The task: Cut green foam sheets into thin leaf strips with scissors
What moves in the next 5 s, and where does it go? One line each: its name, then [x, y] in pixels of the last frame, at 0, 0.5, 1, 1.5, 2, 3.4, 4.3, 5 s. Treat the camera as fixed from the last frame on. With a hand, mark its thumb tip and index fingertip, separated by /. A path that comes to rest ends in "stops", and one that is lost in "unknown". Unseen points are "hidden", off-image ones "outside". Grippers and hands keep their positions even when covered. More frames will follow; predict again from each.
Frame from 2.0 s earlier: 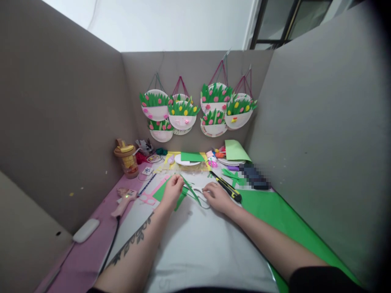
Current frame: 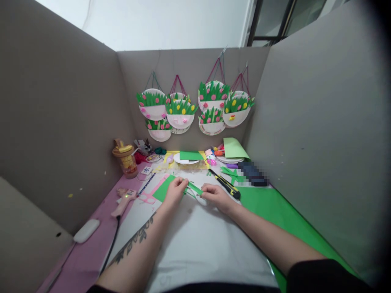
green foam leaf strip: [195, 189] [191, 184] [193, 188] [194, 182] [198, 186] [195, 189] [190, 191] [229, 166]
left hand: [189, 180]/[183, 186] [179, 175]/[174, 183] [187, 178]/[182, 185] [201, 190]/[193, 195] [201, 189]/[197, 194] [193, 183]/[190, 186] [179, 174]/[183, 178] [197, 203]/[200, 198]
right hand: [201, 195]/[204, 198] [205, 190]/[207, 194] [201, 193]/[202, 195] [201, 193]/[201, 196] [206, 188]/[204, 190] [203, 194]/[202, 197] [199, 198]/[203, 204] [232, 170]/[233, 174]

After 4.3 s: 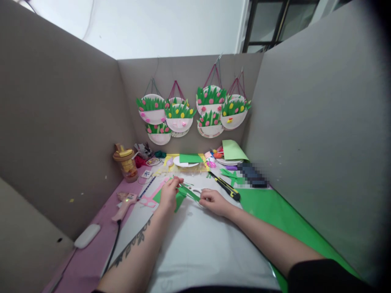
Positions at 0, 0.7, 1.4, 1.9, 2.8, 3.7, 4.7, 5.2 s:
white-handled scissors: [194, 193] [194, 193] [194, 193] [201, 190] [207, 185] stops
green foam leaf strip: [191, 194] [229, 168] [232, 175] [232, 175] [232, 175] [232, 175] hidden hidden
thin green foam scrap: [174, 190] [174, 190] [184, 194] [191, 197] [192, 191] [193, 181] hidden hidden
left hand: [179, 176]/[183, 180] [197, 205]/[200, 200] [180, 198]/[180, 201] [184, 197]/[180, 200] [184, 195]/[184, 198] [196, 187]/[195, 189] [182, 200]/[182, 202] [182, 196]/[182, 199]
right hand: [200, 201]/[203, 207] [231, 172]/[233, 176] [211, 195]/[206, 192] [218, 188]/[216, 188] [212, 190]/[212, 188] [199, 192]/[196, 195] unknown

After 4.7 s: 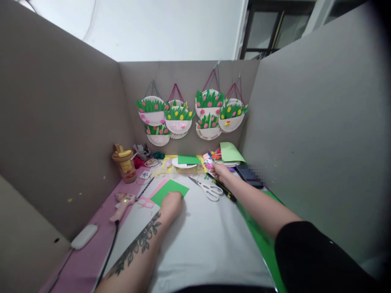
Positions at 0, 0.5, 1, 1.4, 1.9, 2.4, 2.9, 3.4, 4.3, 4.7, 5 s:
small green foam sheet: [169, 192] [169, 192] [169, 192] [168, 192] [176, 188] [182, 187] stops
left hand: [181, 201]/[181, 202] [180, 197]/[180, 200] [182, 199]/[181, 199] [182, 200]/[181, 197] [179, 196]/[180, 198] [184, 198]/[182, 200] [181, 199]/[182, 201] [183, 197]/[183, 200] [172, 206]/[175, 204] [179, 203]/[177, 203] [178, 198]/[177, 202]

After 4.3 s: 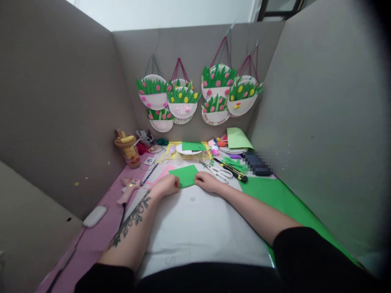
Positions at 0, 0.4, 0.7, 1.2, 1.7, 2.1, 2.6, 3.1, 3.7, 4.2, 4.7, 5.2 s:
left hand: [176, 191]/[178, 189] [182, 188]/[180, 188] [182, 183]/[181, 187] [181, 182]/[180, 186] [178, 184]/[178, 186] [185, 186]/[188, 186] [186, 187]/[188, 189] [172, 190]/[173, 193] [178, 185]/[180, 185] stops
right hand: [197, 182]/[197, 185] [197, 181]/[196, 184] [196, 180]/[196, 183] [196, 178]/[196, 181] [196, 179]/[198, 179] [200, 177]/[197, 177] [193, 187]/[188, 188] [194, 186]/[190, 188] [194, 188]/[183, 187] [199, 185]/[194, 186] [206, 185]/[203, 187] [208, 183]/[205, 183]

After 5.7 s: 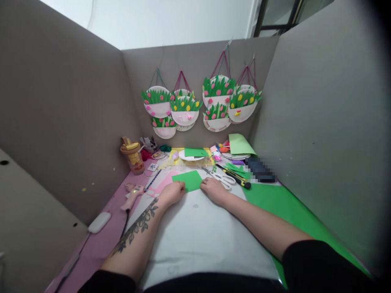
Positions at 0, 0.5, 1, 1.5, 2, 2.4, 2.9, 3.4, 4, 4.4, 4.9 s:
left hand: [182, 191]/[183, 193] [184, 192]/[185, 193] [184, 192]/[186, 192] [184, 188]/[184, 192] [186, 190]/[185, 192] [184, 188]/[183, 191] [183, 189]/[182, 192] [182, 189]/[186, 190] [185, 191]/[186, 194] [177, 193]/[177, 195] [179, 193]/[190, 188]
right hand: [202, 188]/[202, 189] [201, 188]/[201, 189] [200, 189]/[200, 189] [200, 187]/[199, 188] [201, 187]/[198, 189] [200, 184]/[198, 185] [201, 183]/[198, 185] [197, 190]/[191, 189] [197, 187]/[197, 190] [201, 184]/[202, 186] [201, 184]/[199, 186]

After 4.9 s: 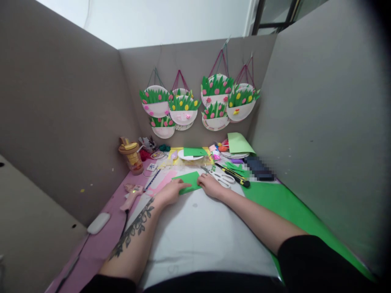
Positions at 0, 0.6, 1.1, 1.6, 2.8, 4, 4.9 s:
left hand: [178, 193]/[190, 187] [189, 198]/[195, 188] [185, 193]/[189, 193] [186, 190]/[185, 193] [179, 189]/[183, 192] [177, 194]/[176, 196] [176, 199]/[176, 201]
right hand: [201, 183]/[198, 185] [201, 184]/[198, 186] [196, 189]/[194, 190] [196, 186]/[198, 189] [202, 181]/[199, 184] [192, 189]/[194, 190] [199, 188]/[199, 185]

